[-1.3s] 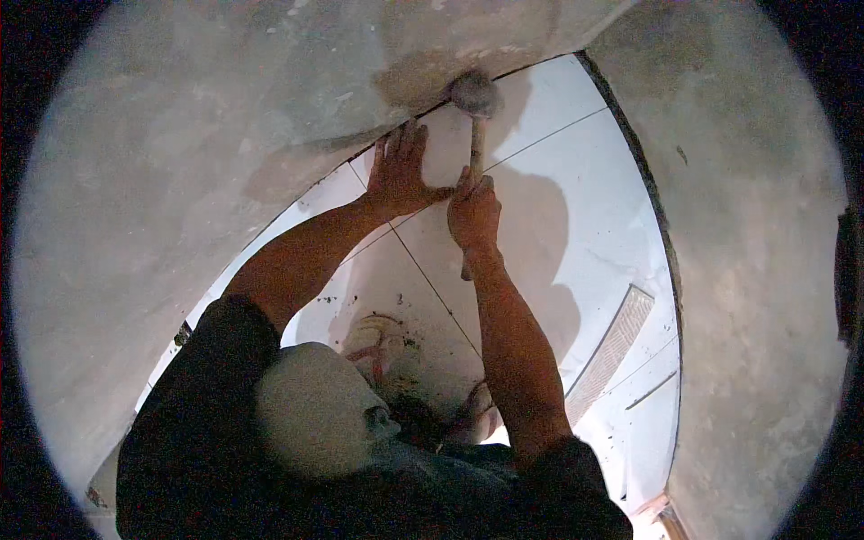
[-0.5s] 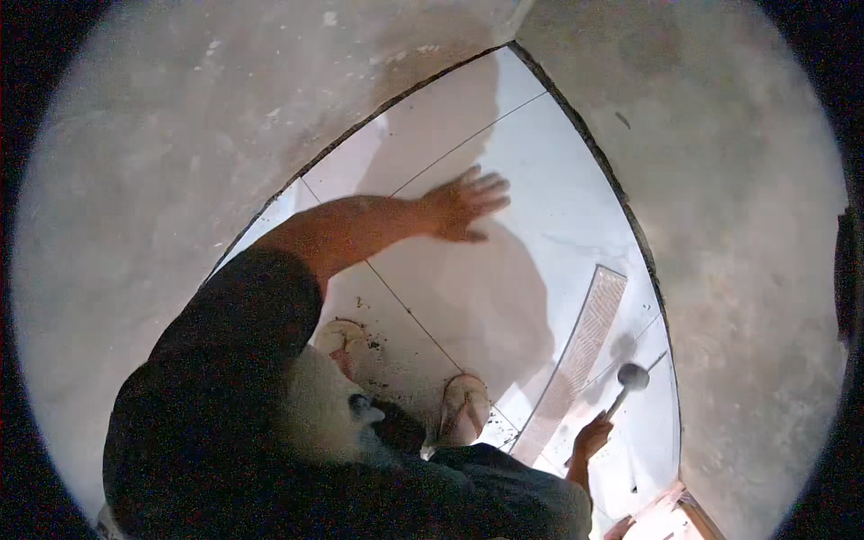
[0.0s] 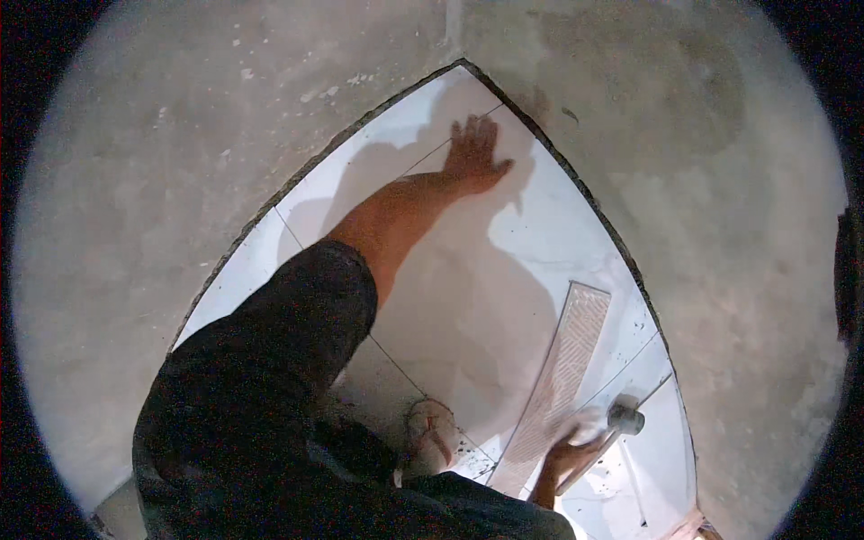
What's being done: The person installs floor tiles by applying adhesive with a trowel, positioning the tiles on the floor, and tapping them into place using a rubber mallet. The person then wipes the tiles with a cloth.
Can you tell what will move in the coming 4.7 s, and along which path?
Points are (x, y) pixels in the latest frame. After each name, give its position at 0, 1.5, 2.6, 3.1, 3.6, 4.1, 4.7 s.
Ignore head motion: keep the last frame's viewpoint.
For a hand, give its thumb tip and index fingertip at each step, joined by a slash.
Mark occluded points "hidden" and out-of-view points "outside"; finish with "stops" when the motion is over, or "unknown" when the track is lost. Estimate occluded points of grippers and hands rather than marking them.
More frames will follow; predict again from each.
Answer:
rubber mallet with wooden handle: (607, 440) (588, 440) stops
long narrow cut tile with ribbed back: (558, 382) (580, 175) (552, 169) (513, 195) (438, 226) (399, 257) (337, 294)
left hand: (508, 161)/(491, 123) (346, 340)/(323, 310) stops
right hand: (587, 434)/(606, 441) (597, 149)/(596, 128) (559, 141)/(576, 124) (529, 170)/(543, 158) (461, 206)/(496, 179) (429, 232)/(452, 203) (369, 276)/(391, 251)

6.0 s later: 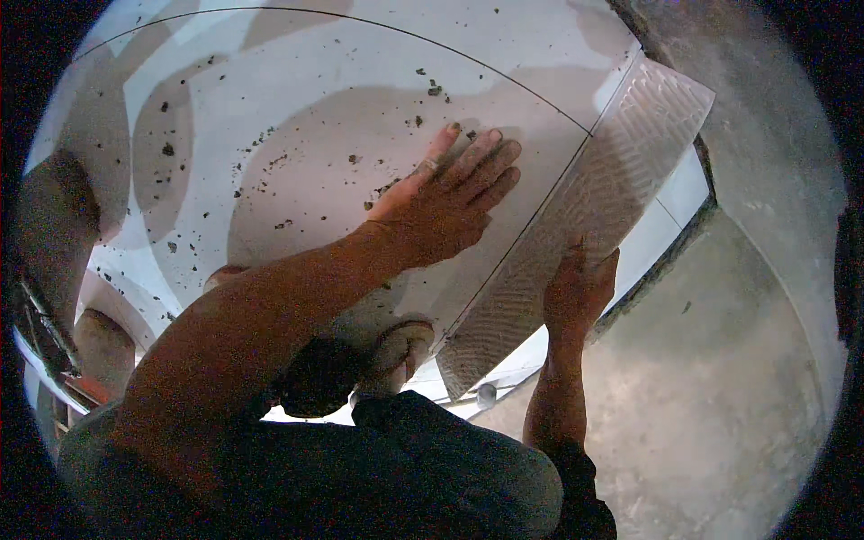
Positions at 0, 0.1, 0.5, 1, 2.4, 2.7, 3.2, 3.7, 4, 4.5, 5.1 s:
rubber mallet with wooden handle: (473, 400) (473, 400) (473, 400) (473, 400) (725, 238) (739, 263) (732, 272) (720, 300) (714, 304) (721, 292) (717, 278)
long narrow cut tile with ribbed back: (579, 227) (578, 234) (571, 236) (565, 250) (565, 243) (565, 248) (568, 240) (606, 254) (620, 258) (621, 267) (622, 269)
right hand: (571, 237)/(604, 231) (581, 237)/(600, 234) (591, 238)/(606, 233) (468, 391)/(476, 396) (681, 229)/(677, 224) (690, 236)/(686, 230) (692, 251)/(680, 249) (688, 284)/(675, 280) (686, 287)/(674, 284) (695, 276)/(682, 272) (706, 275)/(698, 270)

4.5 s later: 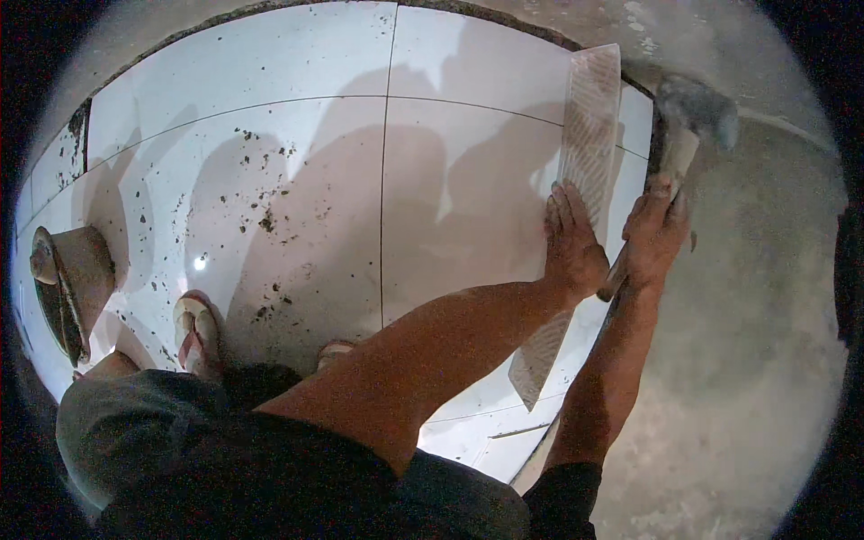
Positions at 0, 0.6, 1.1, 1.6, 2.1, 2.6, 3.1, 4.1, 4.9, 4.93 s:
rubber mallet with wooden handle: (678, 158) (654, 137) (671, 149) (679, 150) (691, 216) (697, 181) (690, 183) (585, 338) (547, 370) (547, 370)
long narrow cut tile with ribbed back: (575, 227) (576, 230) (581, 233) (577, 231) (622, 249) (635, 246) (636, 249) (552, 262) (507, 369) (507, 368)
left hand: (589, 243)/(565, 187) (586, 241)/(565, 185) (592, 243)/(567, 187) (579, 238)/(557, 185) (618, 241)/(606, 194) (639, 246)/(619, 201) (636, 247)/(616, 201) (499, 264)/(515, 249) (465, 374)/(452, 354) (466, 376)/(453, 354)
right hand: (656, 178)/(647, 190) (665, 164)/(663, 173) (648, 180)/(650, 172) (663, 182)/(662, 179) (679, 234)/(675, 229) (687, 197)/(690, 205) (687, 208)/(693, 209) (581, 359)/(569, 372) (488, 326)/(539, 318) (485, 327)/(540, 318)

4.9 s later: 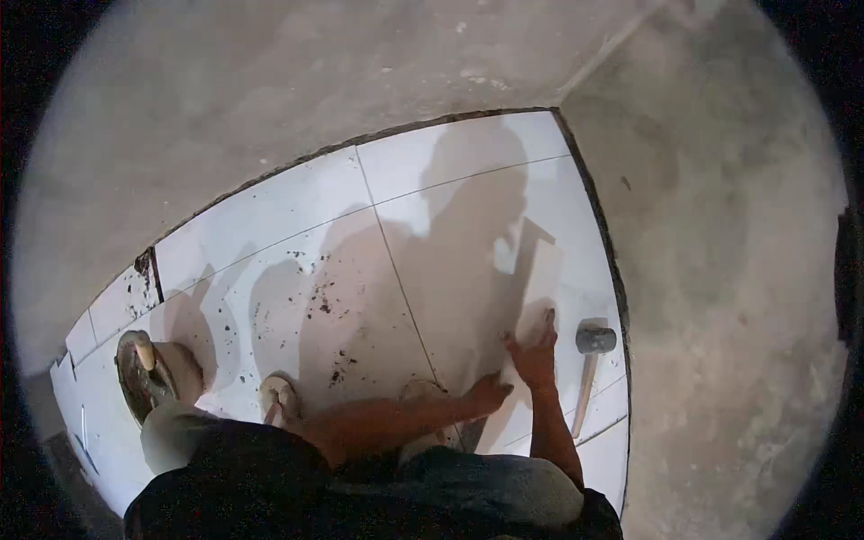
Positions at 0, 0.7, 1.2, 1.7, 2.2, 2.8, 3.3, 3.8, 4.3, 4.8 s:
long narrow cut tile with ribbed back: (521, 346) (535, 341) (520, 292) stops
left hand: (514, 388)/(501, 379) (388, 228)/(380, 194) (381, 245)/(373, 210) (380, 249)/(373, 214) (376, 253)/(378, 223) (377, 252)/(378, 224) (378, 255)/(377, 223) (381, 253)/(370, 215) stops
right hand: (507, 336)/(550, 314) (506, 354)/(554, 347) (529, 156)/(562, 157) (537, 141)/(570, 152) (534, 142)/(567, 150) (545, 166)/(566, 163) (521, 167)/(544, 155) (524, 129)/(542, 127) (558, 157)/(558, 160) (558, 152)/(557, 155)

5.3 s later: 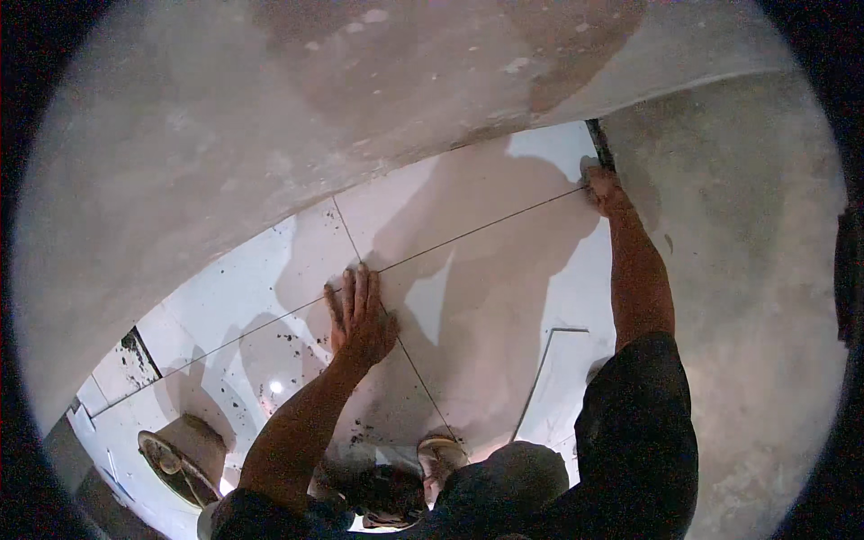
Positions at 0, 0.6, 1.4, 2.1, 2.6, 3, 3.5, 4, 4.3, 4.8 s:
rubber mallet with wooden handle: (595, 374) (595, 374) (595, 374) (595, 374) (595, 374) (595, 374) (595, 374) (595, 374) (570, 415) (505, 339)
left hand: (382, 315)/(362, 274) (379, 318)/(359, 279) (383, 315)/(363, 276) (376, 314)/(358, 274) (375, 315)/(366, 277) (375, 313)/(367, 280) (375, 301)/(349, 267) (457, 360)/(457, 322) (376, 280)/(358, 246) (378, 304)/(367, 271)
right hand: (570, 164)/(571, 170) (571, 168)/(570, 163) (570, 151)/(567, 157) (539, 182)/(572, 169) (529, 148)/(566, 143) (418, 183)/(446, 144) (393, 314)/(383, 280) (606, 396)/(623, 400) (573, 408)/(580, 405) (521, 334)/(522, 327)

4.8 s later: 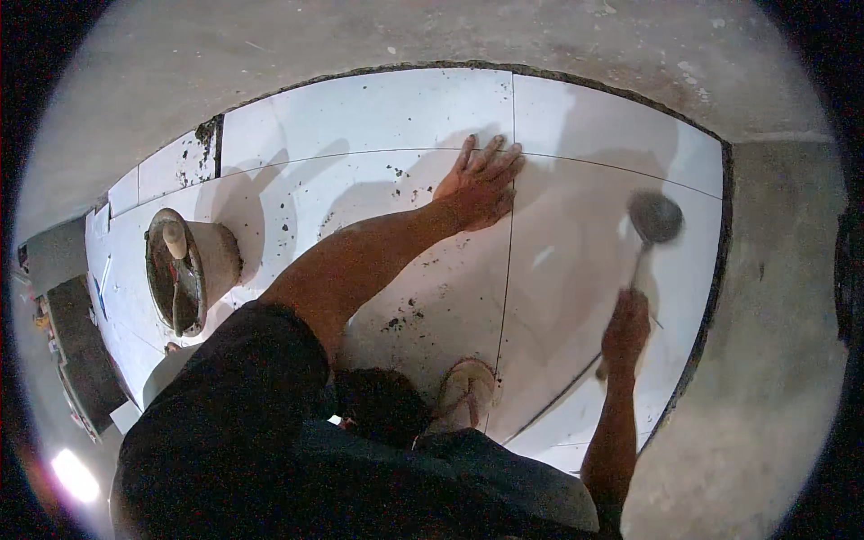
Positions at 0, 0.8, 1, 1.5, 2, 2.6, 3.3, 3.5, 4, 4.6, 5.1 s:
rubber mallet with wooden handle: (641, 263) (588, 186) (590, 154) (574, 148) (593, 153) (614, 254) (613, 259) (614, 259) (612, 259) (593, 265) (444, 301)
left hand: (510, 196)/(518, 159) (515, 203)/(525, 165) (511, 202)/(522, 165) (518, 203)/(528, 163) (518, 201)/(526, 159) (564, 174)/(556, 125) (529, 229)/(534, 186) (548, 216)/(550, 169) (515, 258)/(520, 213) (451, 254)/(457, 219) (317, 347)/(331, 310)
right hand: (625, 300)/(625, 297) (572, 218)/(562, 225) (573, 189)/(562, 200) (562, 177)/(560, 184) (582, 177)/(570, 192) (594, 279)/(577, 284) (594, 273)/(580, 279) (595, 273)/(580, 278) (589, 270)/(578, 274) (551, 279)/(552, 281) (427, 358)/(435, 347)

